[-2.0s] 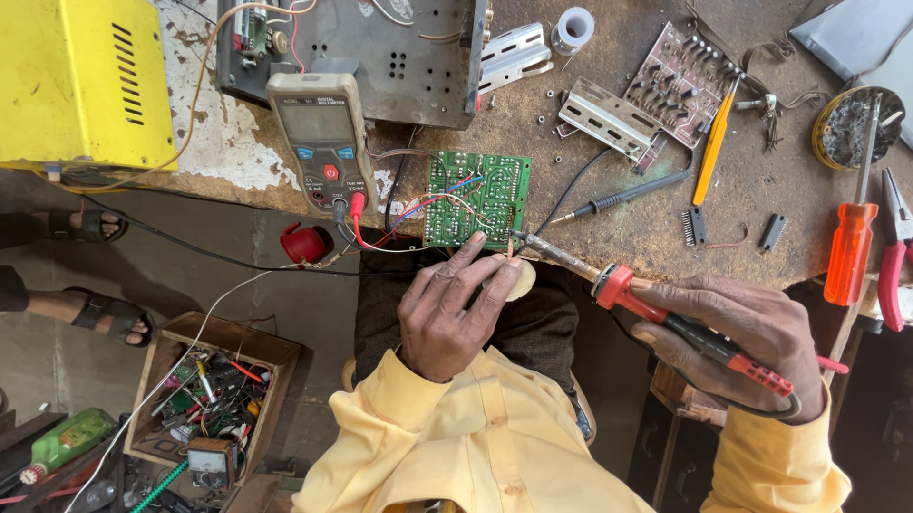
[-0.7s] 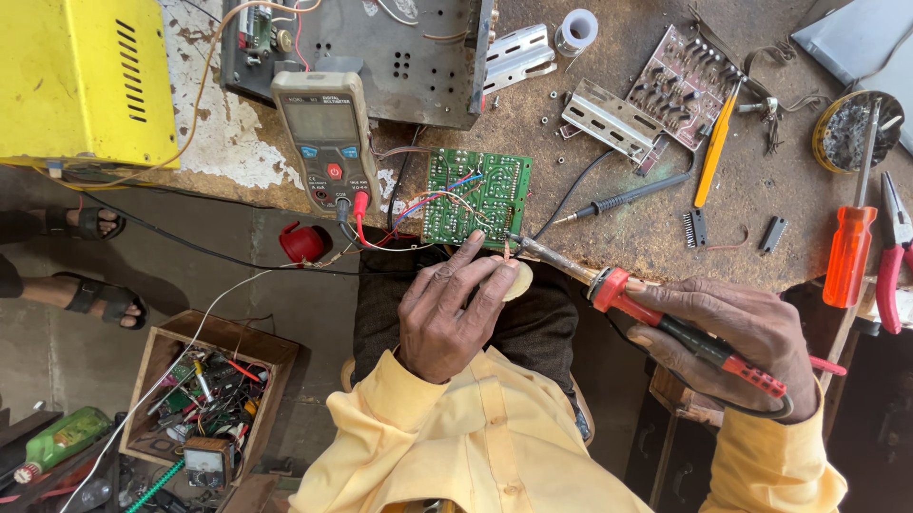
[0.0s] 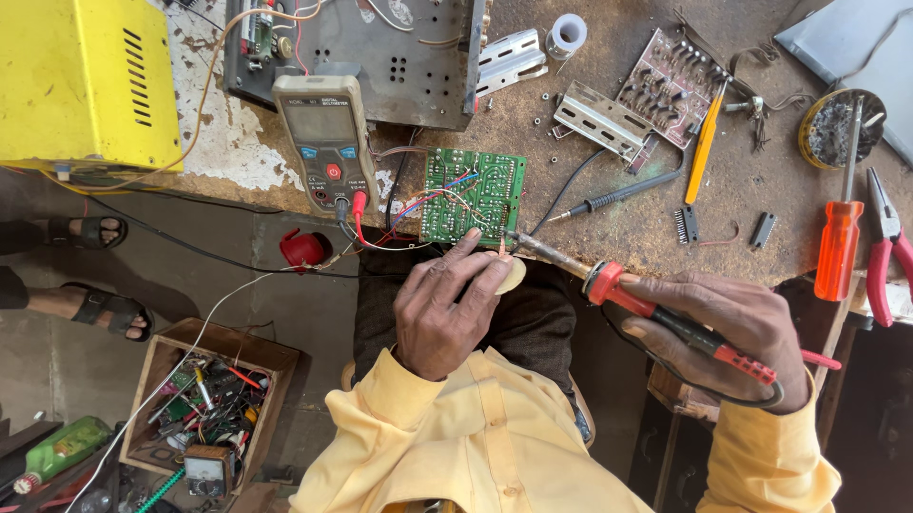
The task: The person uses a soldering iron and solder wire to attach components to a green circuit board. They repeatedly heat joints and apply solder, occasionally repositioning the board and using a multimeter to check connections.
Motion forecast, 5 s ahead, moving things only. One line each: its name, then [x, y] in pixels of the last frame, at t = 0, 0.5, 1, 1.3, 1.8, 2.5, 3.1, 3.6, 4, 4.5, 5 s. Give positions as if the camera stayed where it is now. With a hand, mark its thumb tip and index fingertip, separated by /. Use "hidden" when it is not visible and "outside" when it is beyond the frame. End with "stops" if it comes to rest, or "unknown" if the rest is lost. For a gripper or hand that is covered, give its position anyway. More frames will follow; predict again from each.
red and black soldering iron: [638, 305] [775, 328] [679, 327] [656, 326] [642, 321] [637, 311] [653, 289] [654, 287] [649, 289] stops
cream spool of copper solder wick: [506, 275] [511, 288] [516, 302] [519, 285] stops
left hand: [494, 277]/[507, 257] [239, 435]/[231, 426] [495, 306]/[514, 288] [499, 290]/[518, 266] [497, 287]/[513, 264] stops
right hand: [633, 334]/[636, 281] [782, 350]/[793, 312] [664, 346]/[686, 301] [642, 348]/[662, 302] [628, 346]/[647, 298] [633, 338]/[642, 291] [653, 312]/[648, 270] [654, 315]/[647, 272] [646, 315]/[643, 266] [646, 321]/[641, 276] [646, 325]/[639, 273]

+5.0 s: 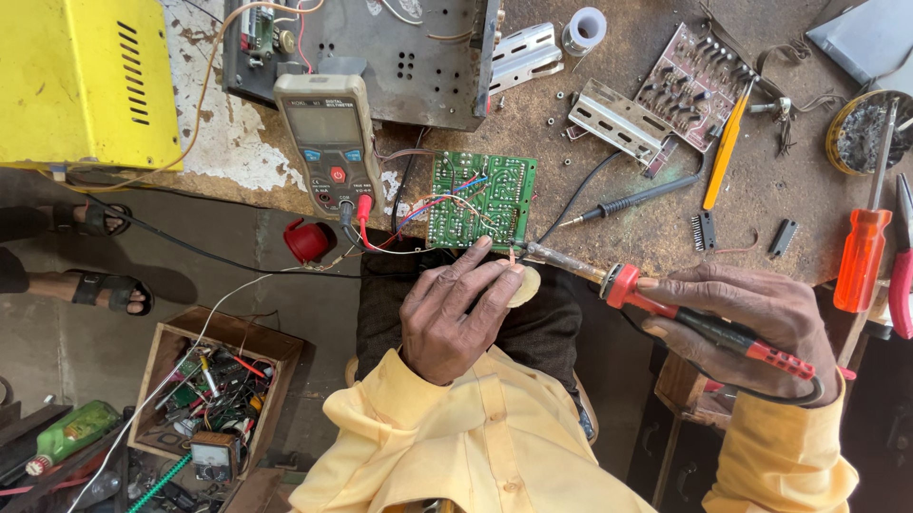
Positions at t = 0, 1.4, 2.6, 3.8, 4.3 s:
red and black soldering iron: [658, 306] [851, 313] [908, 407] [894, 392] [881, 380]
cream spool of copper solder wick: [521, 286] hidden [799, 288] hidden [735, 168]
green circuit board with wires: [482, 201] [504, 198] stops
left hand: [501, 285]/[517, 268] [311, 327]/[300, 320] [815, 297]/[846, 283] outside [776, 180]/[755, 157]
right hand: [657, 337]/[652, 284] [786, 352]/[784, 328] [863, 402]/[860, 392] [855, 400]/[858, 370] [880, 403]/[909, 380]

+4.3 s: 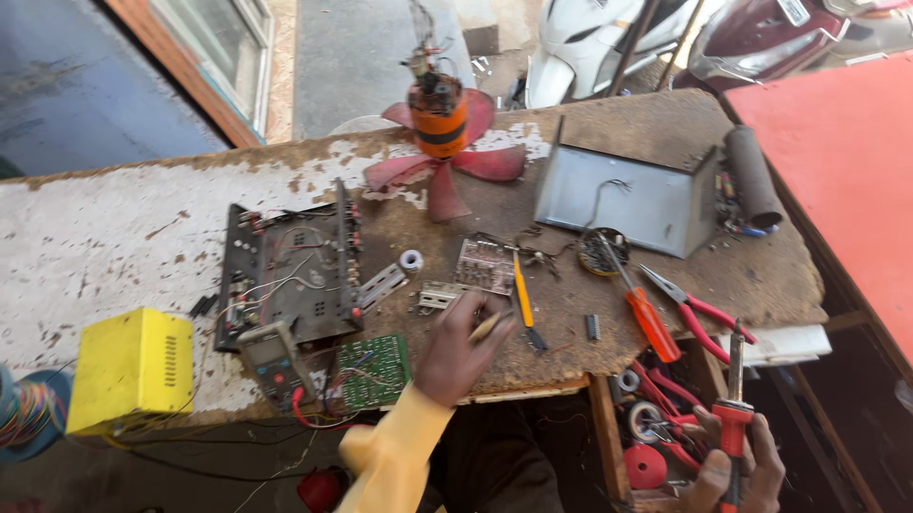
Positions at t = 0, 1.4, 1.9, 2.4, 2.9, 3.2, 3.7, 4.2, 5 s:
red and black soldering iron: [732, 432] [566, 440] [517, 471] [500, 463] [497, 467] [496, 467] [496, 466] [495, 478] [484, 486]
cream spool of copper solder wick: [485, 326] [398, 468] [423, 473] [427, 480] [423, 484] [418, 485] [399, 478] [394, 467] [395, 458]
green circuit board with wires: [374, 372] [374, 372] [374, 372] [374, 372] [374, 372] [374, 372] [360, 400] [358, 400] [352, 397]
left hand: [510, 324]/[494, 317] [391, 481]/[390, 451] [417, 480]/[419, 458] [420, 487]/[425, 466] [416, 490]/[419, 468] [412, 491]/[413, 470] [399, 476]/[397, 458] [395, 469]/[392, 449] [394, 465]/[389, 440]
right hand: [731, 452]/[762, 424] [558, 463]/[580, 425] [518, 484]/[519, 452] [500, 471]/[500, 444] [494, 477]/[494, 449] [495, 478]/[494, 448] [496, 477]/[492, 449] [497, 490]/[491, 461] [485, 494]/[480, 463]

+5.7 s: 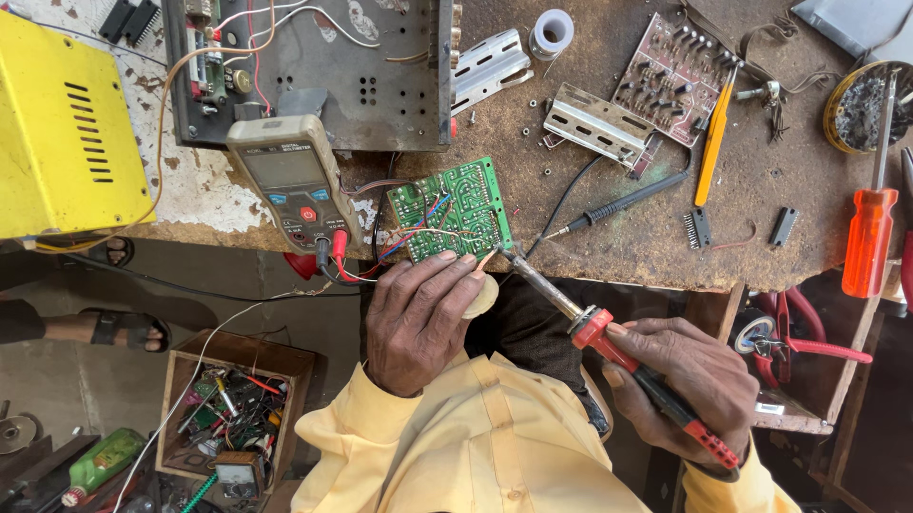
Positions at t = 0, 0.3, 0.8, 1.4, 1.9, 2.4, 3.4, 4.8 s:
red and black soldering iron: [615, 353] [636, 355] [620, 354] [615, 351] [611, 351] [602, 360] [639, 351] [569, 386]
cream spool of copper solder wick: [478, 295] [482, 308] [481, 301] [482, 301] [482, 298] [481, 297] [471, 303] [489, 310]
left hand: [468, 296]/[476, 273] [471, 302]/[482, 288] [469, 297]/[481, 280] [472, 296]/[481, 280] [471, 294]/[480, 276] [468, 296]/[479, 276] [466, 307]/[466, 286] [471, 312]/[474, 296]
right hand: [611, 364]/[625, 330] [635, 357]/[646, 326] [613, 357]/[626, 326] [613, 355]/[620, 325] [606, 356]/[619, 328] [599, 366]/[606, 337] [633, 361]/[640, 334] [567, 397]/[551, 379]

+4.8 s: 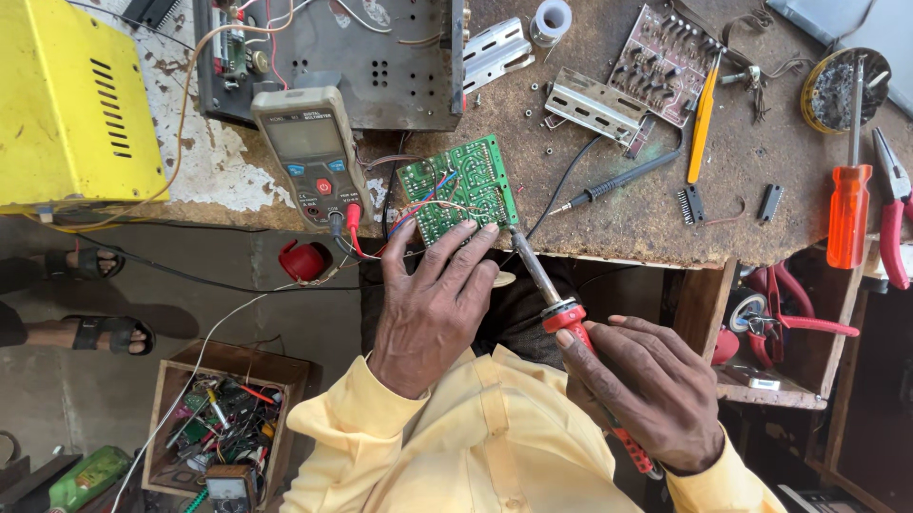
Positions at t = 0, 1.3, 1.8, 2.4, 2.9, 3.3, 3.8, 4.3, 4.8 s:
red and black soldering iron: [581, 345] [562, 343] [716, 322] [679, 276] [662, 275] [648, 270] [642, 261] [647, 254] [681, 244]
cream spool of copper solder wick: [499, 279] [508, 277] [494, 279] [531, 276] [531, 270] [530, 271] [526, 266] stops
left hand: [482, 282]/[485, 266] [496, 281]/[496, 267] [491, 288]/[494, 262] [519, 274]/[524, 268] [518, 269]/[523, 261] [518, 271]/[522, 263] [512, 262]/[517, 250] [499, 258]/[510, 248] [506, 262]/[512, 249]
right hand: [578, 359]/[564, 336] [559, 357]/[554, 325] [719, 328]/[747, 302] [680, 282]/[687, 247] [657, 284]/[659, 247] [648, 281]/[647, 244] [643, 297]/[628, 248] [663, 283]/[630, 241] [684, 271]/[651, 220]

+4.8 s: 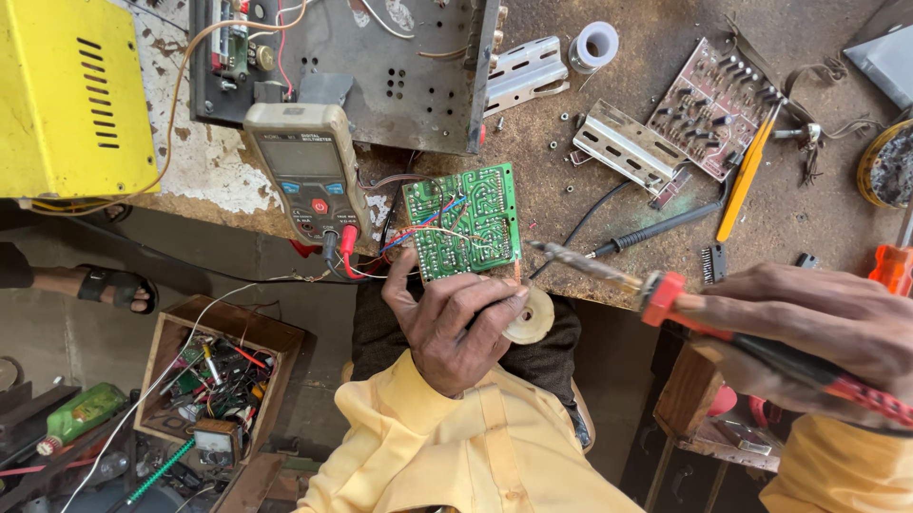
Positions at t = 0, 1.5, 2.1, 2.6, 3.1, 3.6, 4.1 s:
red and black soldering iron: [706, 325] [678, 319] [691, 324] [666, 366] [661, 356] [645, 356] [642, 355]
cream spool of copper solder wick: [526, 315] [524, 312] [520, 316] [508, 315] [510, 317] [515, 310] [517, 312]
right hand: [704, 351]/[679, 294] [681, 354]/[652, 300] [711, 364]/[672, 291] [661, 373]/[673, 337] [650, 364]/[673, 327] [636, 367]/[649, 328] [645, 371]/[639, 328]

